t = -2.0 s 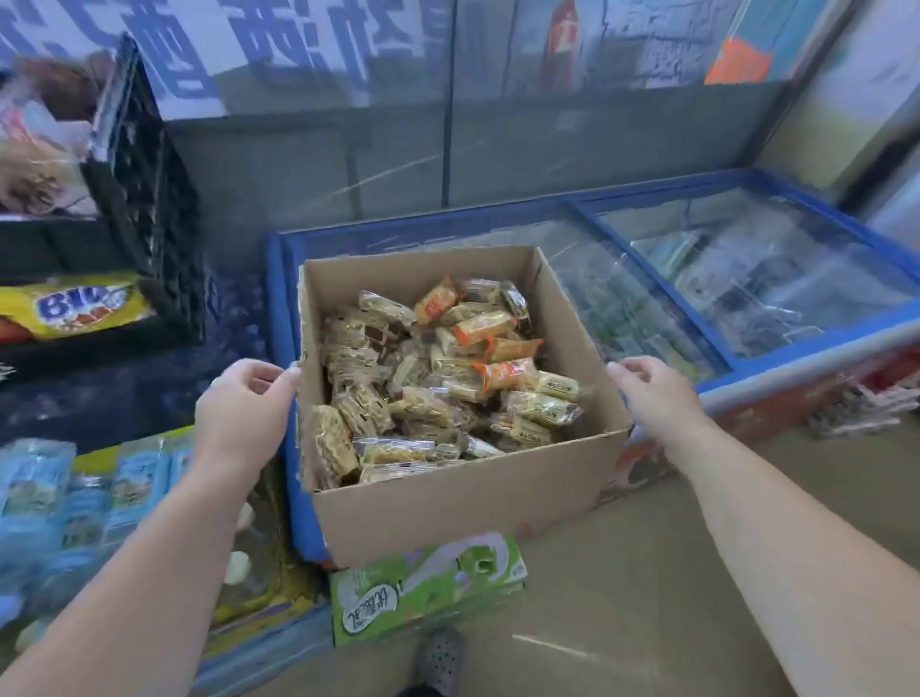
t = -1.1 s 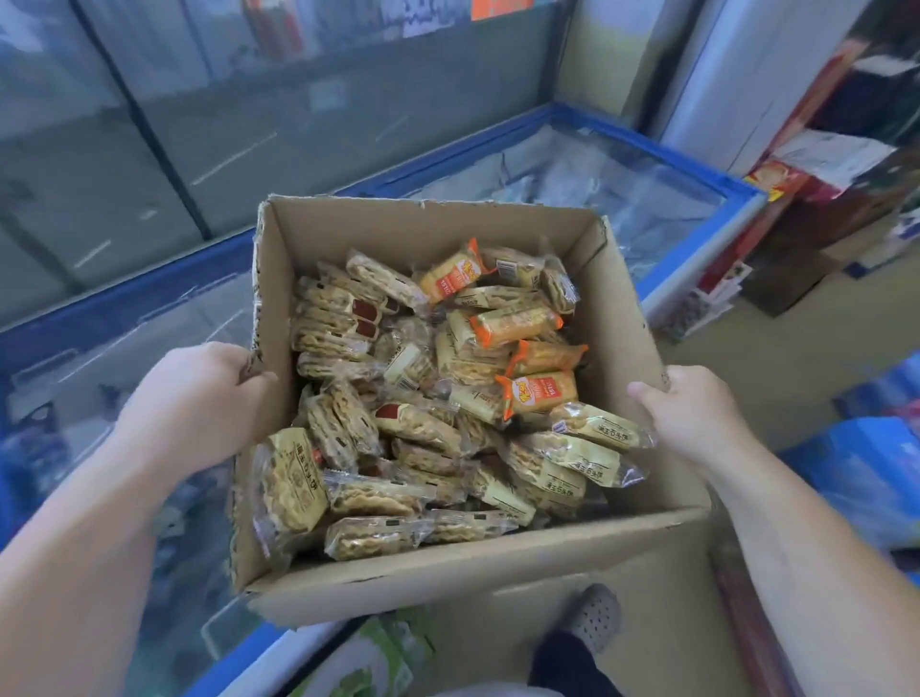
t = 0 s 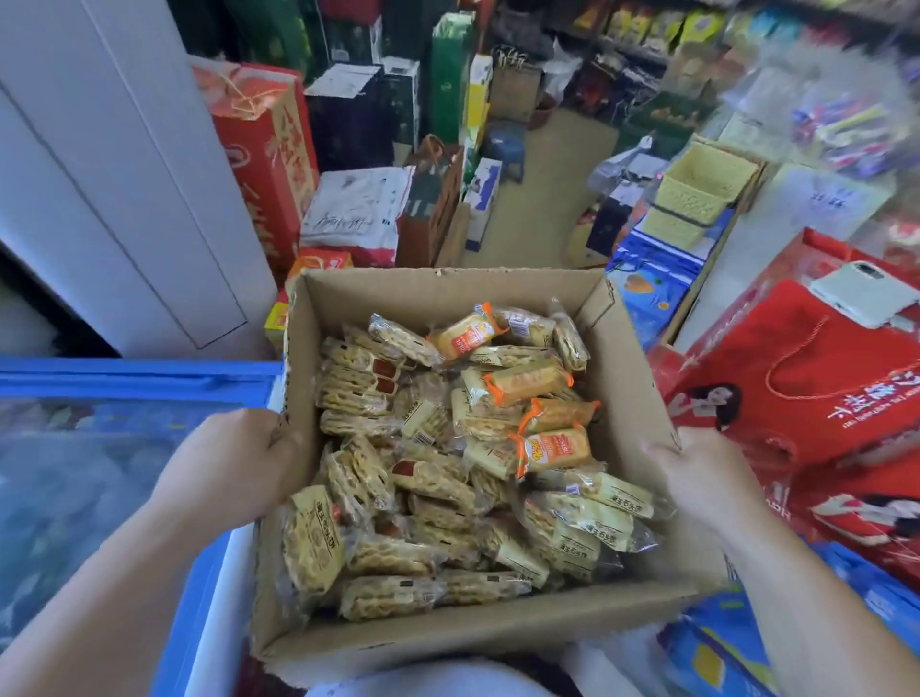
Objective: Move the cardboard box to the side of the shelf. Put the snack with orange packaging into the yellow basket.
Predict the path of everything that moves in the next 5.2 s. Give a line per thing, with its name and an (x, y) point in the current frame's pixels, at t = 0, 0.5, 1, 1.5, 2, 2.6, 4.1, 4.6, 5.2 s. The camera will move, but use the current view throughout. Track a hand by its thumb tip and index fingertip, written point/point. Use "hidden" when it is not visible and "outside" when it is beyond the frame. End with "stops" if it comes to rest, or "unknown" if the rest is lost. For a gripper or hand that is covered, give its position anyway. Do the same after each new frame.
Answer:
open cardboard box: (467, 467) (495, 228) (523, 128) (580, 90) (658, 80) (703, 113) (716, 125) stops
bunch of orange-wrapped snacks: (546, 415) (546, 415) (546, 415) (546, 415) (546, 415) (546, 415) (746, 97) (710, 98) (707, 105)
bunch of orange-wrapped snacks: (467, 333) (467, 333) (467, 333) (467, 333) (467, 333) (467, 333) (767, 122) (771, 112) (700, 132)
left hand: (290, 433)/(266, 466) (394, 190)/(383, 192) (454, 101)/(445, 101) (529, 62)/(522, 59) (627, 50)/(619, 44) (710, 93)/(701, 86) (748, 122)/(767, 123) (759, 114)/(761, 114) (696, 125)/(701, 138)
right hand: (644, 440)/(679, 471) (600, 238)/(615, 249) (606, 142)/(617, 141) (646, 111)/(653, 108) (705, 109)/(699, 111) (701, 140)/(694, 129) (731, 97)/(754, 97) (716, 98)/(734, 103) (712, 110)/(732, 108)

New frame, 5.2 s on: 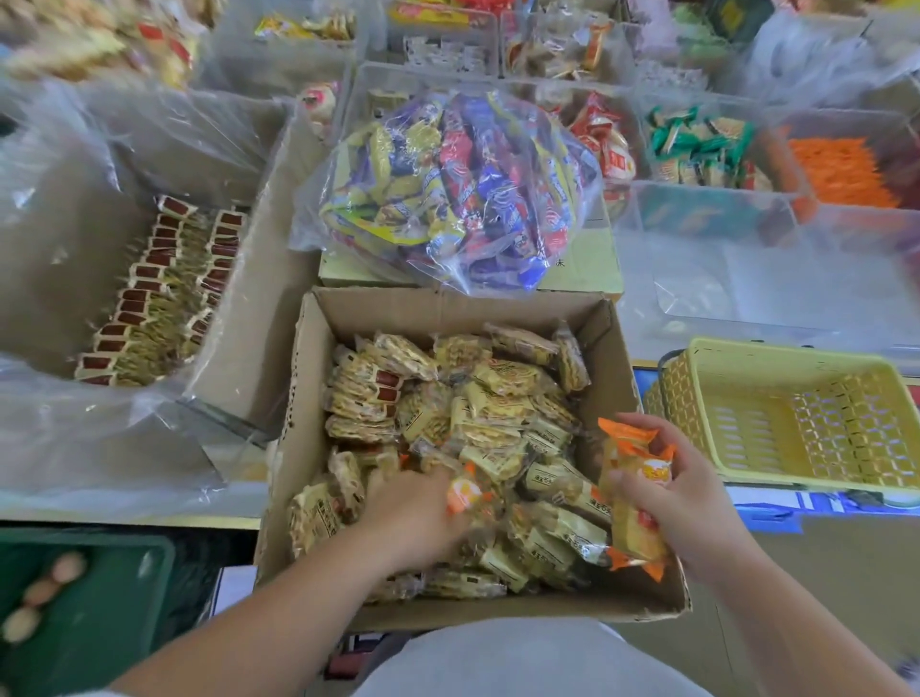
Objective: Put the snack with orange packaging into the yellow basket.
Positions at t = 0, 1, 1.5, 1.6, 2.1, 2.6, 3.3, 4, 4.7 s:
bunch of orange-wrapped snacks: (464, 493) (408, 433) (424, 343) (413, 416) (405, 458) (404, 469) (396, 483) (395, 500) (400, 489)
left hand: (471, 513)/(450, 483) (416, 470)/(407, 445) (459, 382)/(448, 365) (425, 465)/(423, 452) (393, 475)/(388, 445) (383, 510)/(386, 461) (383, 526)/(376, 484) (383, 539)/(405, 496) (392, 539)/(396, 489)
right hand: (605, 476)/(616, 423) (616, 481)/(620, 423) (625, 483)/(622, 424) (623, 482)/(619, 424) (622, 482)/(623, 424) (615, 479)/(625, 425) (610, 477)/(622, 426) (598, 470)/(615, 425) (606, 478)/(613, 427)

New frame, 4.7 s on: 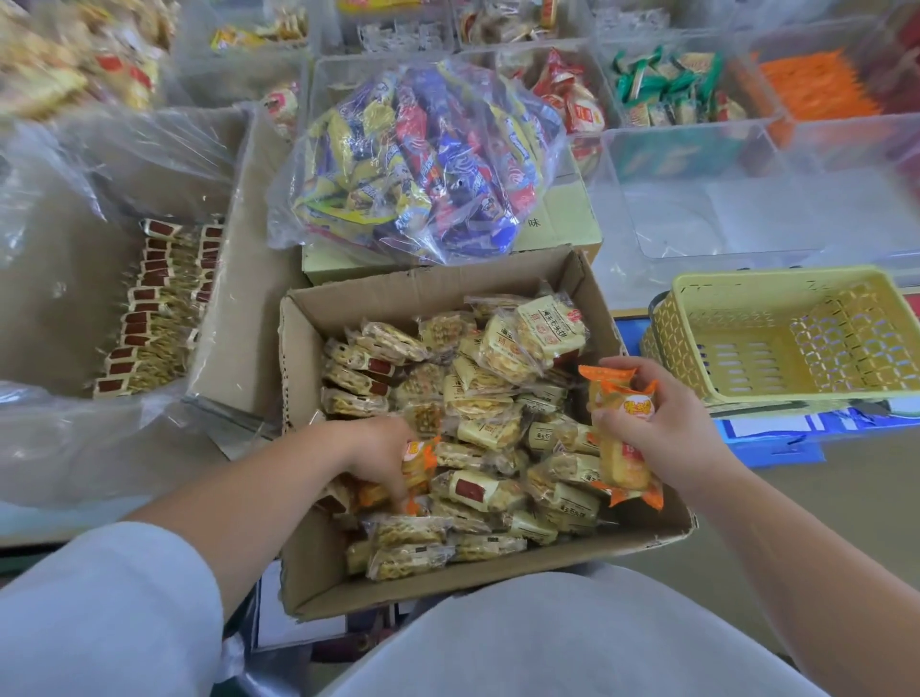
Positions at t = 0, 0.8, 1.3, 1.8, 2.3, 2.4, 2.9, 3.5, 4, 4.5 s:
bunch of orange-wrapped snacks: (622, 435) (626, 432) (591, 428) (455, 481) (430, 497) (442, 487) (704, 370) (804, 357) (760, 356) (760, 356)
bunch of orange-wrapped snacks: (413, 464) (422, 468) (407, 447) (261, 478) (266, 534) (267, 518) (440, 397) (686, 358) (736, 314) (735, 355)
left hand: (408, 508)/(407, 463) (416, 505)/(418, 465) (414, 469)/(413, 442) (279, 466)/(253, 452) (269, 518)/(240, 517) (274, 502)/(241, 498) (478, 374)/(438, 353) (731, 337)/(753, 319) (798, 322)/(783, 303) (778, 327)/(747, 300)
right hand: (596, 415)/(598, 367) (595, 411)/(604, 366) (559, 401)/(564, 355) (397, 496)/(393, 463) (376, 520)/(403, 504) (383, 511)/(402, 488) (683, 372)/(625, 363) (776, 357)/(781, 358) (828, 342)/(819, 328) (838, 344)/(814, 327)

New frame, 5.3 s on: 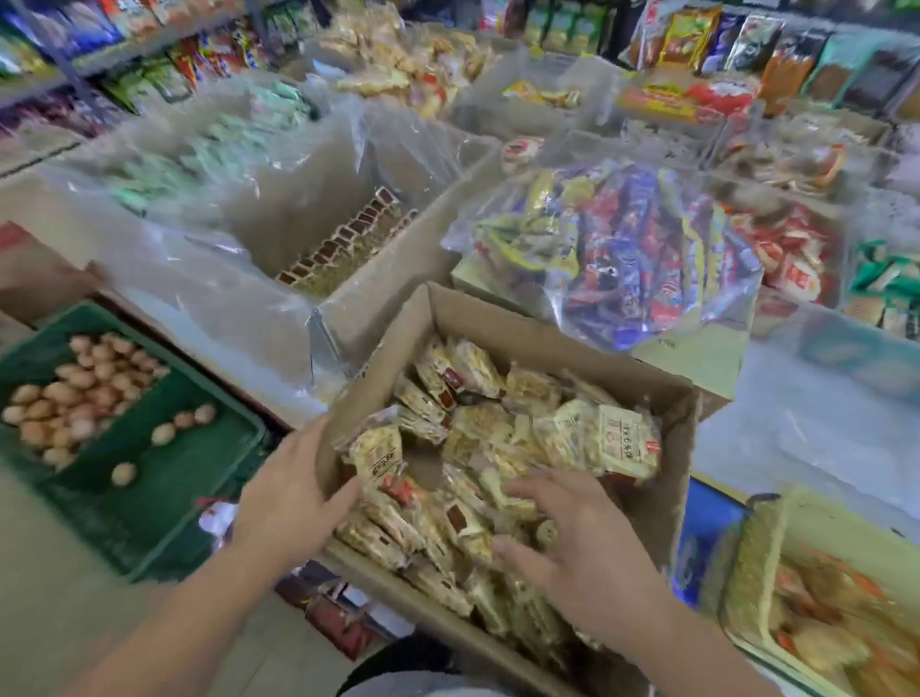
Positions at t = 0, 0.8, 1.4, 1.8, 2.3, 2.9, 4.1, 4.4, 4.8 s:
handful of orange-wrapped cakes: hidden hidden hidden (415, 539) (415, 539) (398, 546) (389, 488) (378, 424) (289, 411)
bunch of clear-wrapped cracker packs: (463, 525) (391, 520) (406, 510) (519, 456) (547, 464) (504, 456) stops
left hand: (361, 477)/(329, 415) (342, 483)/(337, 458) (346, 483)/(338, 454) (372, 523)/(377, 504) (383, 550)/(440, 506) (366, 554)/(405, 537) (373, 505)/(382, 483) (390, 442)/(395, 417) (307, 420)/(308, 393)
right hand: (491, 542)/(497, 484) (382, 559)/(388, 485) (419, 523)/(423, 466) (536, 450)/(573, 416) (574, 450)/(658, 424) (517, 482)/(546, 453) (489, 591)/(487, 570) (456, 515)/(456, 463) (464, 542)/(462, 562)

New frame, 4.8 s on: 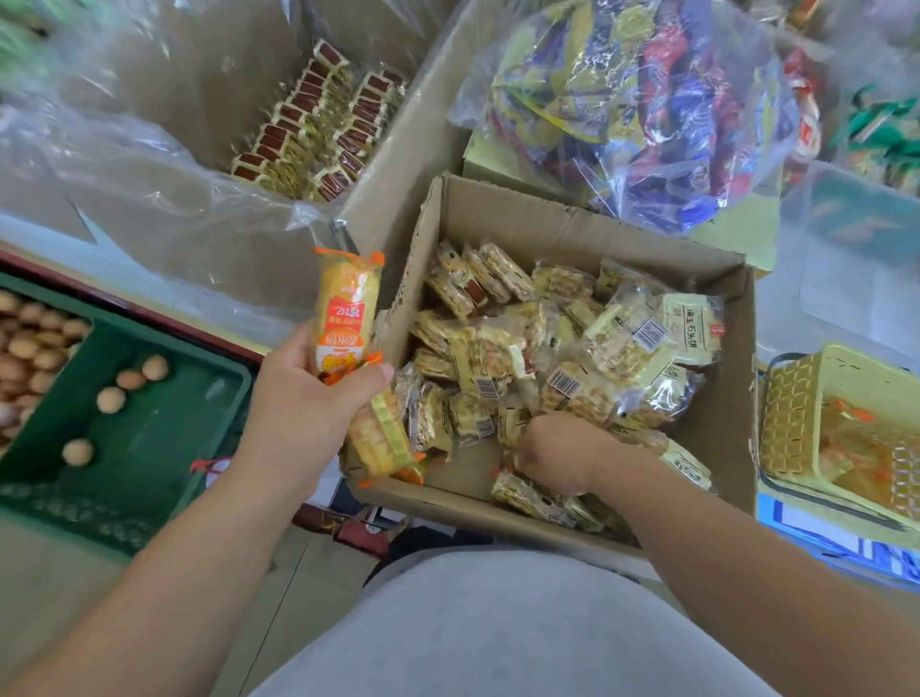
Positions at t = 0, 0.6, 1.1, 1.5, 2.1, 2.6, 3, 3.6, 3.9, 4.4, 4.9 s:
handful of orange-wrapped cakes: (359, 359) (329, 382) (336, 376) (328, 379) (322, 376) (298, 433) (314, 440) (322, 370) (473, 367) (476, 430) (477, 422)
handful of orange-wrapped cakes: hidden (506, 461) (488, 455) (483, 452) (445, 417) (412, 437) (404, 439) (526, 408) (711, 402) (619, 481) (550, 497)
left hand: (387, 367)/(374, 333) (357, 376)/(337, 351) (359, 373)/(342, 346) (356, 370)/(335, 346) (348, 368)/(333, 347) (319, 426)/(305, 410) (335, 427)/(311, 400) (348, 362)/(330, 336) (493, 366)/(469, 345) (482, 429)/(475, 432) (480, 428)/(471, 418)
right hand: (534, 452)/(536, 470) (528, 455)/(520, 443) (483, 454)/(503, 448) (473, 460)/(493, 444) (449, 444)/(449, 430) (402, 463)/(401, 442) (396, 481)/(392, 472) (524, 411)/(480, 390) (677, 400)/(633, 375) (637, 497)/(629, 480) (574, 518)/(551, 490)

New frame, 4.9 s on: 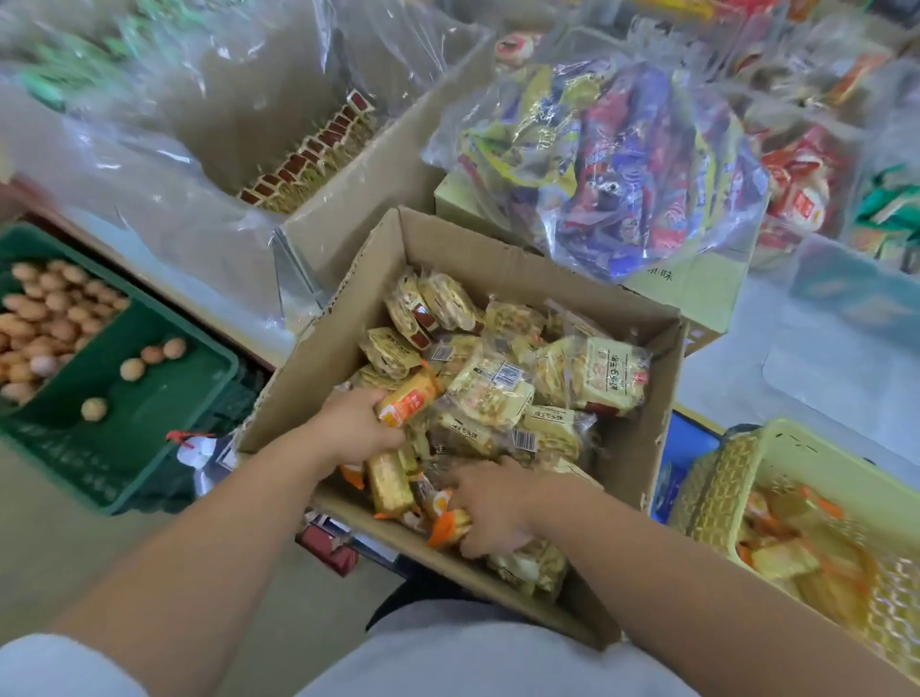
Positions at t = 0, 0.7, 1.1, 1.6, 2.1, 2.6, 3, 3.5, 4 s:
handful of orange-wrapped cakes: (398, 434) (421, 398) (676, 445) (851, 522) (789, 539) stops
handful of orange-wrapped cakes: (448, 520) (826, 516) (861, 548) (838, 577) stops
left hand: (398, 439)/(391, 428) (434, 401)/(427, 373) (710, 450)/(693, 420) (861, 528)/(864, 520) (872, 577)/(865, 504) (511, 420)/(476, 362) (478, 507)/(455, 404) (462, 514)/(445, 460) (475, 485)/(446, 454)
right hand: (461, 544)/(457, 515) (788, 513)/(755, 474) (835, 556)/(865, 579) (884, 593)/(857, 542) (870, 547)/(855, 522) (669, 489)/(642, 446) (527, 465)/(577, 421) (487, 507)/(509, 546) (481, 484)/(502, 521)

